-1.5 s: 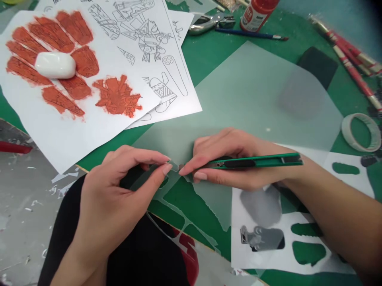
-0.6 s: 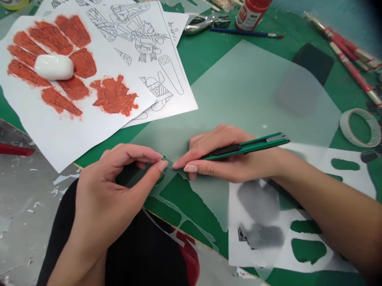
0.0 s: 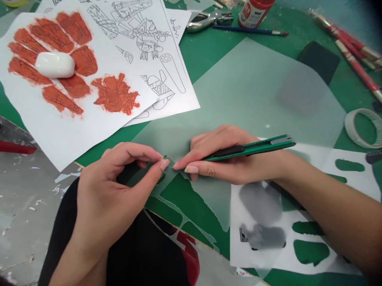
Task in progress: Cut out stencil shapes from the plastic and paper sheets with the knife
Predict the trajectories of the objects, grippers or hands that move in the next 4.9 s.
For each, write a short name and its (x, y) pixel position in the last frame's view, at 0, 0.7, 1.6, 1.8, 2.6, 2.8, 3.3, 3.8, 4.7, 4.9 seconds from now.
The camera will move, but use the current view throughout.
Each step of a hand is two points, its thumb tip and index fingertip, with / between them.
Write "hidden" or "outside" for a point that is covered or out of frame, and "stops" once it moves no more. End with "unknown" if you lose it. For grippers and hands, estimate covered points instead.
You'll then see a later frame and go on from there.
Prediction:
green utility knife: (242, 150) (241, 151) (240, 153) (239, 151) (251, 129) (246, 131) (273, 157) (279, 188) (224, 216) (220, 216)
translucent plastic sheet: (239, 122) (239, 122) (238, 123) (239, 123) (236, 116) (238, 115) (236, 119) (238, 121) (228, 127) (227, 127)
left hand: (161, 159)/(155, 159) (161, 160)/(156, 160) (161, 158)/(155, 160) (160, 158)/(154, 160) (159, 164)/(155, 158) (158, 166)/(156, 157) (157, 156)/(148, 142) (164, 158)/(169, 160) (162, 154)/(166, 157) (163, 155)/(167, 159)
right hand: (185, 172)/(181, 181) (183, 174)/(176, 179) (179, 175)/(174, 181) (178, 173)/(175, 180) (189, 133)/(195, 171) (185, 137)/(194, 154) (227, 141)/(208, 170) (221, 217)/(202, 182) (165, 234)/(198, 192) (165, 237)/(196, 194)

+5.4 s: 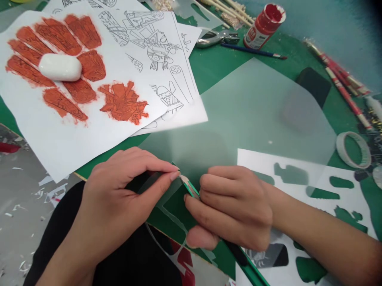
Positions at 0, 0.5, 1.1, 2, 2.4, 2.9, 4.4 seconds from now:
green utility knife: (226, 237) (226, 238) (221, 239) hidden (197, 167) (288, 210) (286, 163)
translucent plastic sheet: (236, 147) (236, 147) (236, 148) (241, 139) stops
left hand: (170, 168)/(176, 175) (170, 169)/(177, 175) (169, 168)/(175, 174) (116, 127)/(120, 129) (117, 130)/(124, 121) (65, 135)/(93, 124) (221, 210)/(210, 180)
right hand: (174, 254)/(198, 208) (174, 241)/(193, 205) (170, 239)/(195, 209) (186, 183)/(181, 177) (178, 151)/(181, 141) (263, 183)/(274, 170) (245, 173)/(249, 163)

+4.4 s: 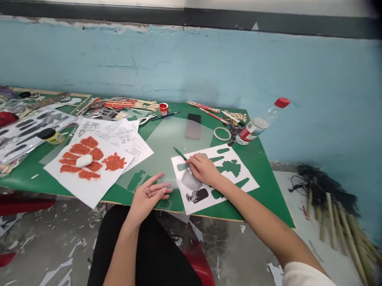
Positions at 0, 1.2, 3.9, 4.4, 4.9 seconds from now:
green utility knife: (182, 156) (184, 156) (179, 155) (180, 164) (186, 157)
white paper sheet with cut-out holes: (214, 176) (218, 191) (173, 183) (174, 194) (175, 194)
right hand: (184, 168)/(185, 163) (216, 219)/(210, 208) (180, 162)/(184, 154) (182, 160)/(186, 159) (185, 158)/(187, 152)

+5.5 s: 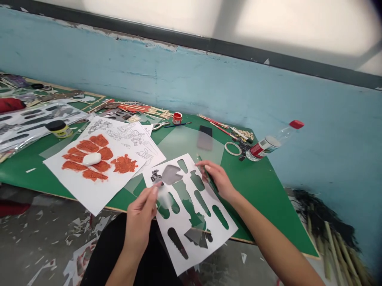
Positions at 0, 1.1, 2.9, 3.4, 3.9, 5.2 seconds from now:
green utility knife: (209, 177) (233, 159) (229, 163) stops
translucent plastic sheet: (182, 155) (182, 155) (176, 191) (150, 180) stops
white paper sheet with cut-out holes: (188, 210) (201, 205) (101, 188) (190, 187) (189, 205) (189, 205)
black smartphone: (205, 137) (205, 137) (215, 111) (256, 185) (213, 176) (123, 193)
left hand: (156, 188)/(158, 188) (196, 199)/(196, 184) (141, 168)/(143, 164) (194, 182)/(192, 168) (197, 192)/(196, 174) (113, 186)/(135, 173)
right hand: (203, 166)/(193, 169) (223, 148)/(227, 143) (210, 96)/(216, 96) (254, 136)/(234, 145) (217, 145)/(209, 148) (205, 152)/(204, 151)

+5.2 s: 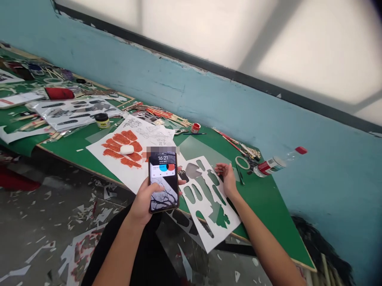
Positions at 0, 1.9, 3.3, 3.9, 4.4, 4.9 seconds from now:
black smartphone: (163, 180) (174, 170) (175, 172) stops
left hand: (159, 172)/(169, 166) (175, 173)/(174, 159) (170, 173)/(176, 159) (169, 173)/(177, 160) (170, 173)/(178, 160) (169, 168)/(175, 158)

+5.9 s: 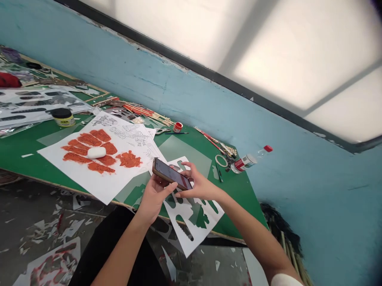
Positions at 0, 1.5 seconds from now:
black smartphone: (173, 175) (203, 144)
left hand: (172, 177)/(171, 168) (171, 179)/(171, 177)
right hand: (175, 200)/(177, 166) (216, 158)/(218, 155)

